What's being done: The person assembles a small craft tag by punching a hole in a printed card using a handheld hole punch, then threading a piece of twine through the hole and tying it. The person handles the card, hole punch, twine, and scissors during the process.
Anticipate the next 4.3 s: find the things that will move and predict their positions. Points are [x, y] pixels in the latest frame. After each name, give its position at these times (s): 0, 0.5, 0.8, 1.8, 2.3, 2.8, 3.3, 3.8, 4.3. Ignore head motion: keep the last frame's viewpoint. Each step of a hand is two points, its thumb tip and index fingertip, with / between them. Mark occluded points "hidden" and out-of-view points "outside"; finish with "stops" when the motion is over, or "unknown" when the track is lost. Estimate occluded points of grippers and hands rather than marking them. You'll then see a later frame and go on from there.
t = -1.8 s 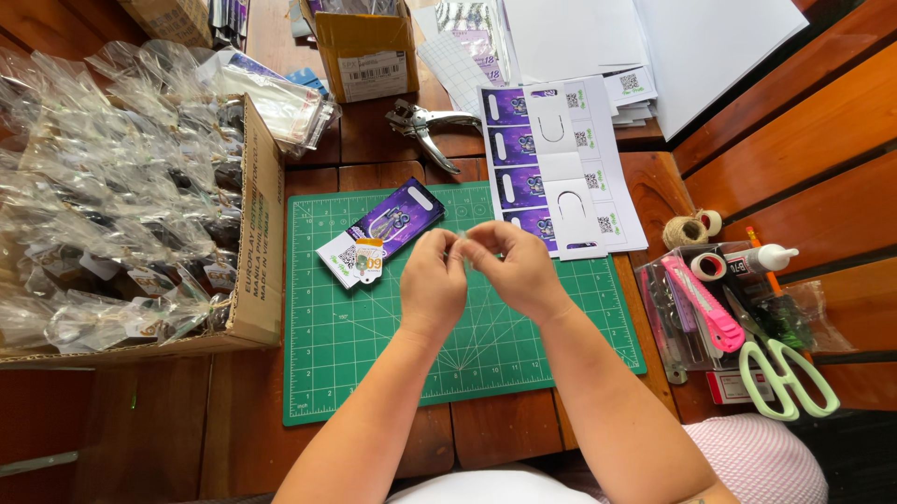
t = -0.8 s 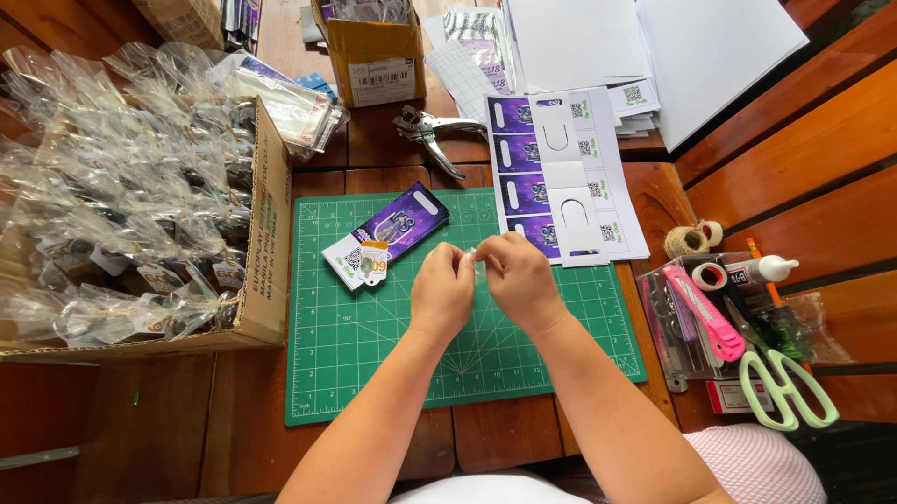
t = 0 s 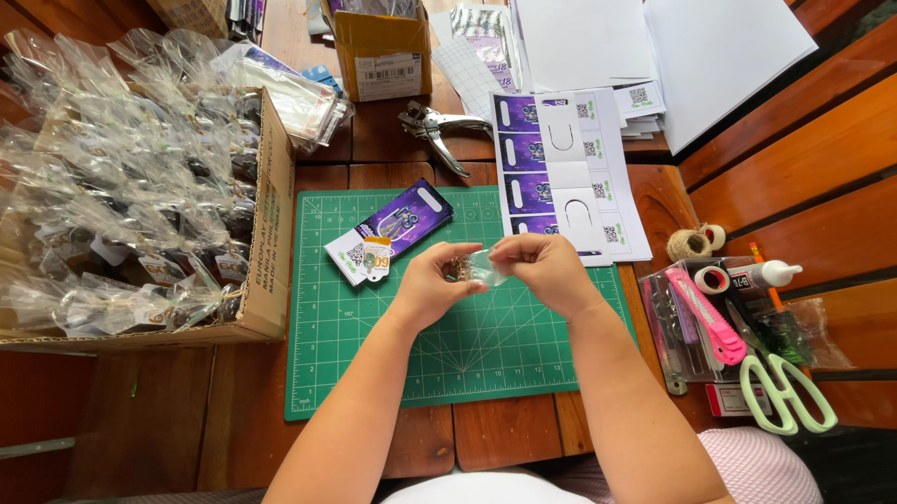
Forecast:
small clear zip bag of gold eyelets: [474, 269] [471, 254] [476, 251] [471, 245] [470, 249] [470, 251] [468, 245] [450, 243] [459, 258]
left hand: [484, 288]/[480, 243] [480, 276]/[467, 237] [478, 273]/[463, 234] [472, 262]/[464, 232] [475, 262]/[467, 242] [470, 260]/[462, 245] [463, 255]/[453, 234] [443, 237]/[443, 231] [466, 249]/[462, 242]
right hand: [500, 268]/[493, 256] [487, 256]/[488, 246] [493, 245]/[493, 246] [477, 263]/[476, 240] [476, 263]/[484, 255] [475, 275]/[478, 266] [503, 271]/[509, 263] [479, 254]/[477, 245] [468, 251]/[471, 246]

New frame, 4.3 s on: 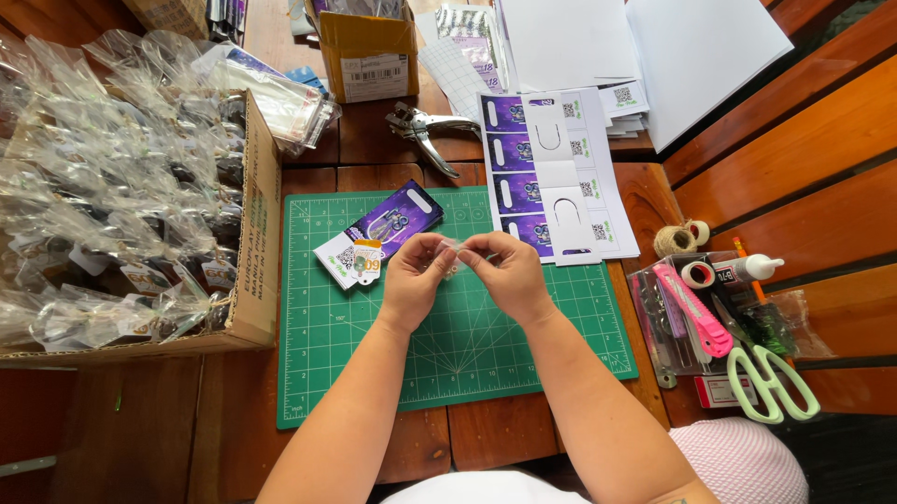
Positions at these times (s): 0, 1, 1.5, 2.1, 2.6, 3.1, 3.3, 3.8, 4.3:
small clear zip bag of gold eyelets: [450, 259] [456, 265] [459, 265] [488, 274] [623, 245] [788, 269] hidden hidden hidden
left hand: [457, 249]/[453, 243] [457, 252]/[455, 249] [457, 254]/[453, 250] [478, 270]/[476, 258] [461, 256]/[459, 257] [460, 255]/[457, 254] [458, 254]/[456, 253] [456, 252]/[455, 252] [471, 258]/[469, 259]
right hand: [459, 252]/[461, 247] [459, 251]/[461, 254] [468, 256]/[475, 257] [504, 274]/[504, 274] [651, 250]/[619, 250] [807, 263]/[786, 253] [790, 279]/[765, 259] [772, 284]/[752, 264] [633, 177]/[641, 156]

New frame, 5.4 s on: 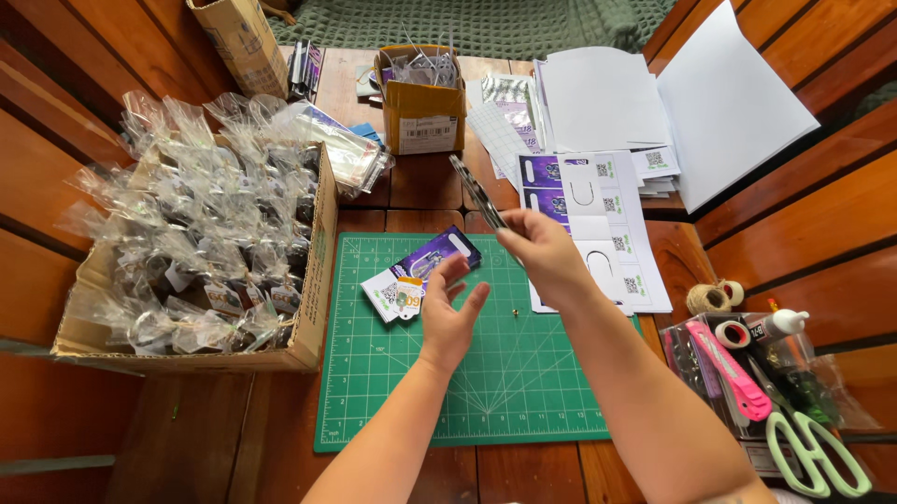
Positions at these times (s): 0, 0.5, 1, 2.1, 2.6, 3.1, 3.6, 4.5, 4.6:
metal hole punch pliers: [484, 203] [485, 285] [512, 294] [552, 269] [540, 249] [531, 248] stops
small white and orange printed tag: [408, 297] [408, 297] hidden [474, 260] [476, 254] [471, 253] stops
left hand: [488, 286]/[461, 257] [496, 262]/[490, 267] [491, 311]/[467, 265] [478, 251]/[473, 254] [480, 244]/[477, 246] [474, 241]/[472, 246] stops
right hand: [498, 232]/[493, 219] [500, 316]/[518, 270] [551, 322]/[486, 307] [566, 325]/[582, 244] [583, 284]/[573, 214] [576, 279]/[564, 217] [577, 277]/[566, 221] [577, 270]/[569, 223] [578, 271]/[571, 226]

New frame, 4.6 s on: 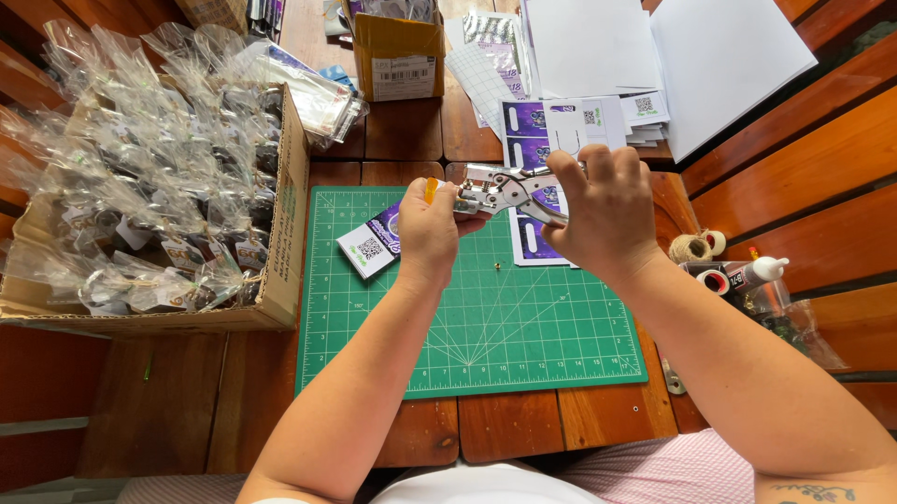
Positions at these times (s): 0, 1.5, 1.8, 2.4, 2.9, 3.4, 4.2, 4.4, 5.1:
metal hole punch pliers: [513, 190] [525, 213] [514, 221] [523, 224] [544, 255] [551, 246] [535, 214] [534, 211] [533, 207]
small white and orange printed tag: [447, 195] [469, 220] [461, 220] [462, 251] [469, 195] [480, 237] stops
left hand: [453, 184]/[451, 191] [475, 214]/[470, 215] [467, 217]/[463, 216] [463, 243]/[462, 246] [467, 181]/[465, 185] [499, 245]/[513, 254] [498, 224]/[499, 219] stops
right hand: [562, 215]/[555, 165] [546, 219]/[573, 193] [540, 227]/[560, 202] [526, 267]/[555, 216] [546, 306]/[568, 261] [551, 289]/[585, 247] [538, 255]/[571, 213] [535, 253]/[571, 210] [529, 251]/[566, 208]

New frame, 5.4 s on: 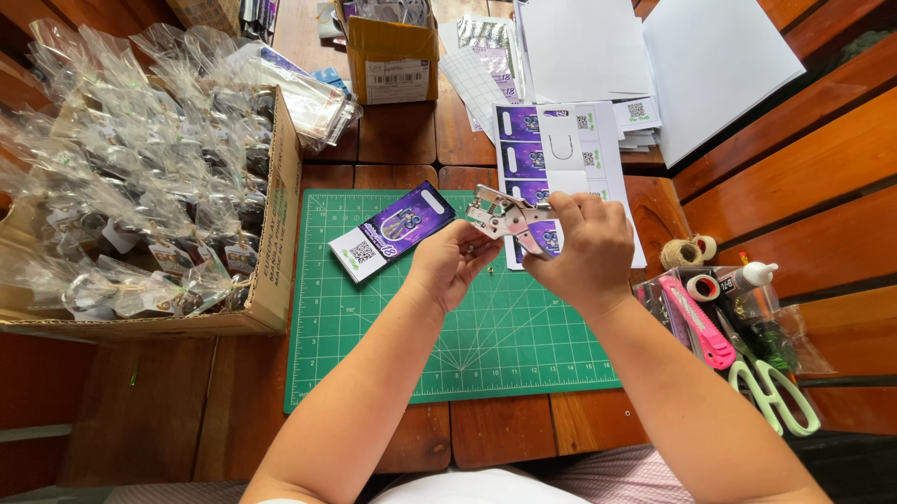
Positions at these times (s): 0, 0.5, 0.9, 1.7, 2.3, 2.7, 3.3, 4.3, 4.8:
metal hole punch pliers: [513, 218] [521, 208] [519, 205] [520, 203] [519, 202] [523, 202] [579, 223] [585, 222] [489, 299]
left hand: [482, 225]/[491, 224] [480, 218]/[492, 215] [483, 219]/[493, 212] [487, 216]/[490, 211] [485, 214]/[490, 211] [488, 214]/[490, 209] [450, 127]/[448, 128] [430, 5]/outside [474, 255]/[468, 231]
right hand: [533, 248]/[553, 204] [543, 245]/[552, 210] [540, 240]/[553, 207] [539, 234]/[556, 204] [537, 232]/[554, 204] [533, 243]/[552, 208] [568, 247]/[549, 214] [553, 256]/[557, 217] [512, 344]/[496, 284]

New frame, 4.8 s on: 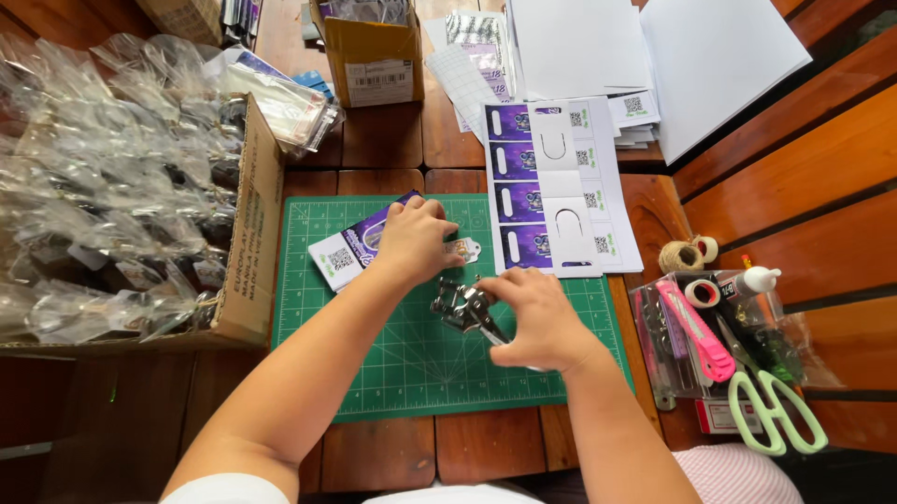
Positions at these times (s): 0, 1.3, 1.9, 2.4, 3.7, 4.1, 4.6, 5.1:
metal hole punch pliers: [472, 307] [462, 321] [462, 321] [462, 321] [516, 271] [504, 271] [496, 267] [495, 269]
small white and orange printed tag: [460, 252] [438, 249] [442, 251] [446, 257] [436, 263] [445, 259] stops
left hand: [460, 260]/[454, 235] [451, 252]/[454, 243] [457, 252]/[460, 241] [455, 257]/[457, 244] [449, 249]/[447, 250] [446, 246]/[446, 247] [452, 247]/[450, 246] [457, 245]/[456, 244]
right hand: [497, 354]/[480, 291] [462, 244]/[465, 239] [470, 242]/[466, 240] [469, 260]/[477, 246] [588, 297]/[507, 301] [576, 294]/[502, 299] [567, 294]/[498, 299] [562, 306]/[496, 304]

